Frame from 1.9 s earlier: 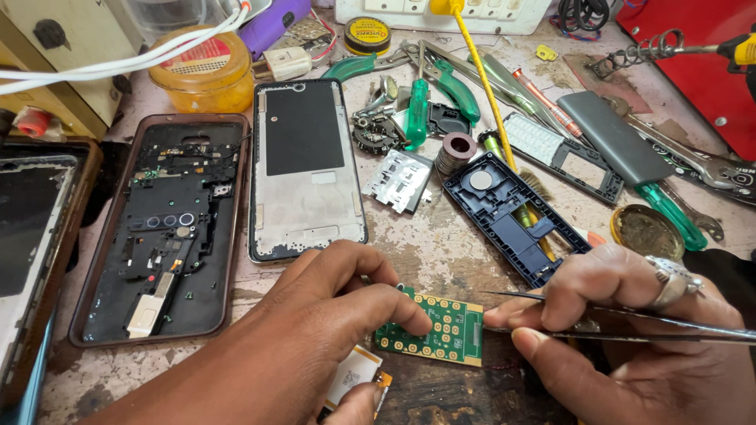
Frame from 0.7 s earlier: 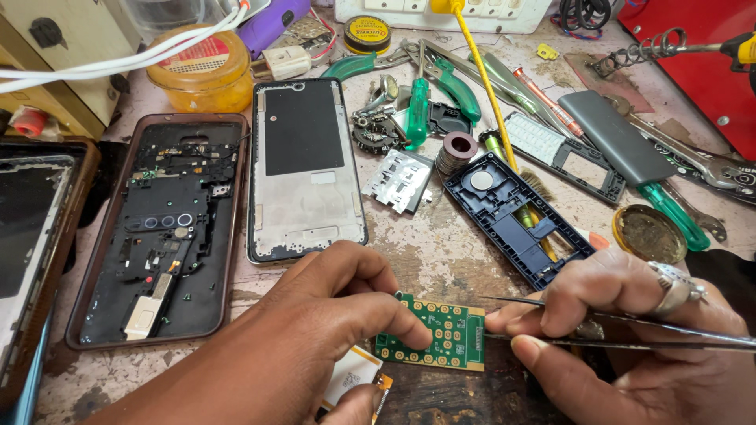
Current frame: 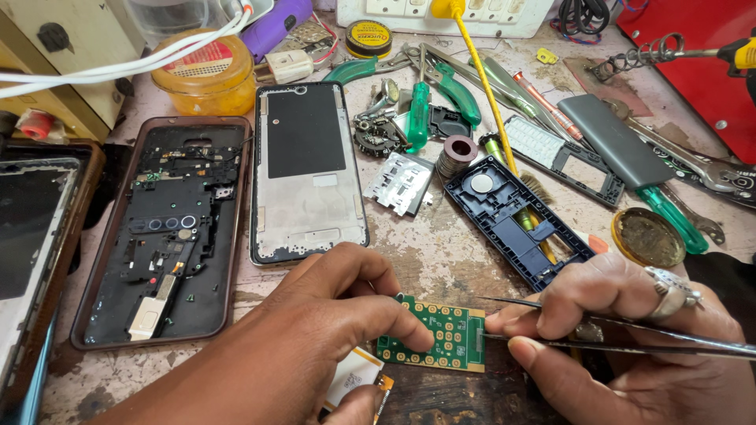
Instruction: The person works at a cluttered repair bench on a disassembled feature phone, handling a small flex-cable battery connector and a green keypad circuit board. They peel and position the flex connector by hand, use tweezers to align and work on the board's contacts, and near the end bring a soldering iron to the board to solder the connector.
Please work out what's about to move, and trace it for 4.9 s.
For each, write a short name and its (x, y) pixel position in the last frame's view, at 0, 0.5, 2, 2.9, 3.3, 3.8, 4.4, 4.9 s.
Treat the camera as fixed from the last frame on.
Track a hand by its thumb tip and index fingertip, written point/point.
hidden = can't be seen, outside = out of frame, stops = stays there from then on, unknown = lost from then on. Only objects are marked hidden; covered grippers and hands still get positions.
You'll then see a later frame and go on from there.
green keypad circuit board: (437, 334) (437, 335) (450, 329) (453, 328) (453, 327) (452, 329) (434, 329) (427, 335)
metal tweezers: (626, 335) (628, 335) (482, 405) (473, 406) (471, 405) (472, 403) (627, 317) (620, 340)
small white phone display with orange flex cable: (354, 379) (354, 380) (372, 381) (375, 384) (375, 383) (375, 383) (344, 366) (344, 366)
left hand: (367, 404)/(411, 353) (366, 405)/(411, 352) (385, 405)/(429, 344) (382, 410)/(431, 346) (390, 406)/(433, 346) (384, 406)/(428, 344) (401, 378)/(402, 350) (394, 376)/(402, 297)
right hand: (530, 344)/(561, 328) (536, 340)/(566, 323) outside/(480, 417) outside/(488, 418) outside/(481, 413) outside/(497, 413) (558, 329)/(585, 293) (545, 342)/(588, 308)

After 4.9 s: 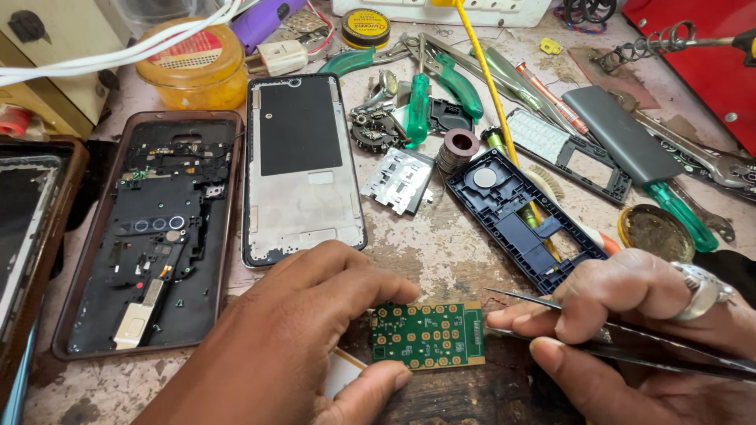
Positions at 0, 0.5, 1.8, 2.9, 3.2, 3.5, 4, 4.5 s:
green keypad circuit board: (428, 335) (427, 336) (426, 334) (431, 316) (418, 319) (414, 316) (410, 317) (412, 326)
metal tweezers: (626, 341) (628, 345) (623, 350) (643, 345) (620, 352) (597, 357) (578, 366) (580, 372)
left hand: (394, 378)/(402, 297) (392, 379)/(399, 298) (391, 374)/(401, 302) (372, 349)/(386, 325) (370, 362)/(383, 338) (361, 371)/(381, 340) (345, 372)/(370, 341) (394, 376)/(370, 339)
right hand: (549, 342)/(594, 308) (541, 337)/(581, 335) (532, 333)/(575, 338) (577, 337)/(629, 308) (535, 336)/(557, 321) (506, 347)/(526, 336) (499, 363)/(512, 347) (500, 368)/(516, 353)

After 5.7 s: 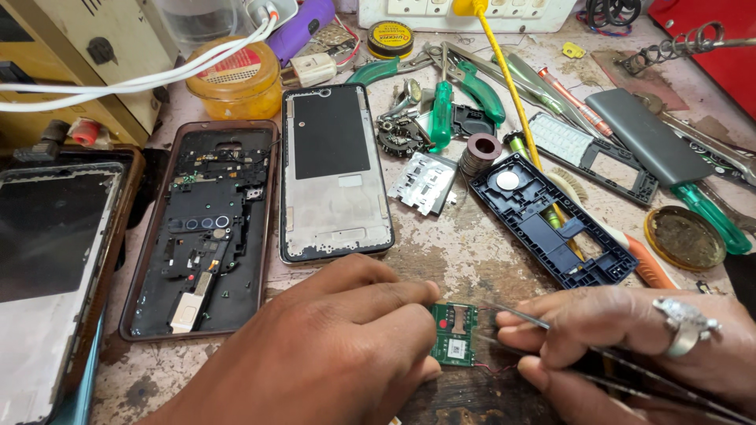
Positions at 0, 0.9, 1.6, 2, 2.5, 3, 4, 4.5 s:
metal tweezers: (614, 368) (609, 378) (613, 369) (617, 368) (617, 368) (608, 379) (607, 366) (602, 377)
left hand: (428, 375)/(423, 321) (427, 378)/(424, 328) (427, 374)/(424, 325) (427, 377)/(424, 327) (426, 374)/(427, 324) (426, 378)/(427, 326) (428, 382)/(418, 339) (425, 383)/(424, 340)
right hand: (544, 362)/(553, 367) (533, 362)/(548, 371) (532, 358)/(549, 366) (538, 363)/(554, 372) (531, 351)/(549, 361) (537, 364)/(556, 375) (540, 366)/(555, 375) (531, 362)/(556, 372)

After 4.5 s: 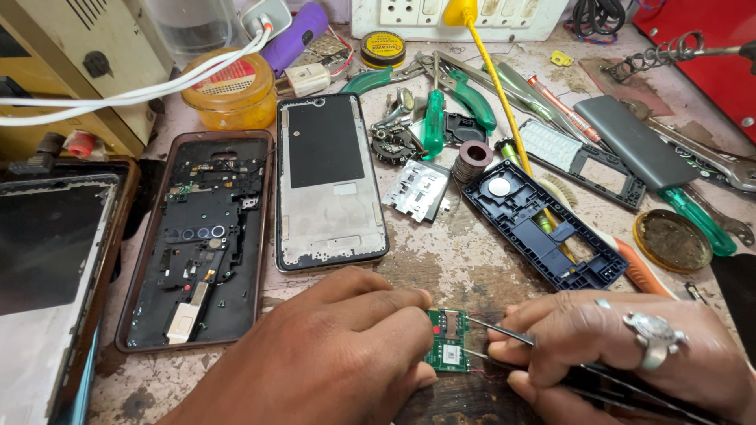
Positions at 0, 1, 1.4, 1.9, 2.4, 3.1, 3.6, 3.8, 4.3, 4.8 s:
metal tweezers: (597, 380) (598, 381) (605, 372) (601, 384) (623, 358) (618, 368) (601, 382) (600, 382) (598, 383) (606, 372)
left hand: (422, 389)/(420, 346) (423, 389)/(418, 344) (423, 388)/(417, 345) (423, 385)/(421, 341) (425, 384)/(412, 329) (424, 388)/(425, 275) stops
right hand: (527, 367)/(551, 375) (529, 373)/(553, 379) (525, 368)/(552, 379) (527, 365)/(551, 377) (532, 336)/(566, 312) (531, 368)/(552, 360) (520, 368)/(544, 381) (520, 380)/(539, 379) (522, 371)/(541, 373) (519, 372)/(542, 373)

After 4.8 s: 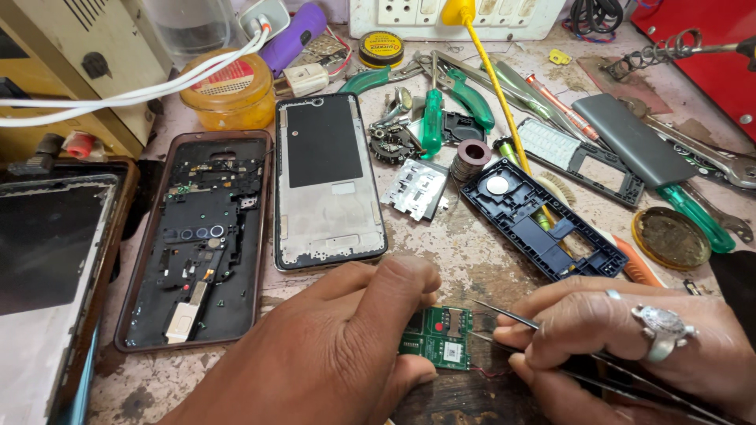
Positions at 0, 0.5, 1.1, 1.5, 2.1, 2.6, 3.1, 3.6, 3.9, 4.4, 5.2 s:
metal tweezers: (605, 369) (610, 352) (627, 341) (596, 336) (567, 362) (536, 368) (535, 363) (517, 361) (512, 361) (522, 353) (522, 349)
left hand: (426, 382)/(423, 271) (430, 377)/(425, 253) (429, 382)/(440, 265) (420, 333)/(425, 305) (434, 385)/(431, 294) stops
right hand: (518, 370)/(542, 370) (549, 343)/(569, 329) (564, 330)/(572, 311) (527, 331)/(550, 315) (534, 369)/(533, 337) (537, 406)/(533, 378) (515, 396)/(509, 373) (528, 418)/(503, 386) (528, 415)/(510, 379) (520, 414)/(511, 378) (516, 403)/(505, 376)

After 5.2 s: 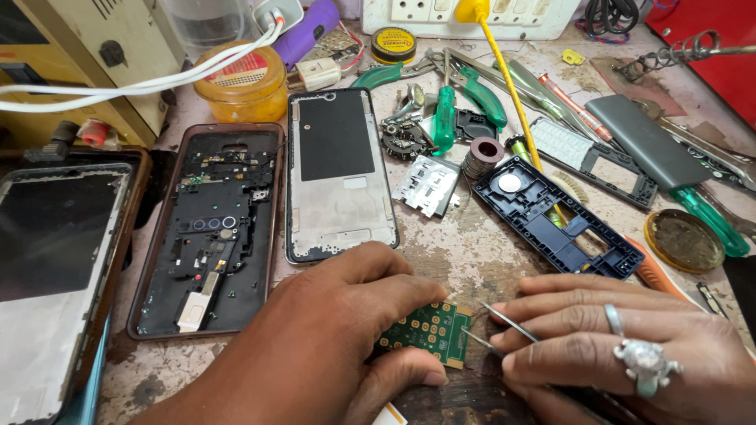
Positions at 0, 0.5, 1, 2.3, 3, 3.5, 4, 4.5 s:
metal tweezers: (529, 348) (514, 355) (512, 358) (572, 377) (574, 379) (576, 381) (581, 375) (579, 369)
right hand: (522, 402)/(512, 375) (518, 399)/(510, 369) (529, 409)/(506, 378) (522, 372)/(529, 368) (519, 371)/(533, 368) (527, 385)/(533, 372) (538, 388)/(530, 365) (539, 377)/(532, 359)

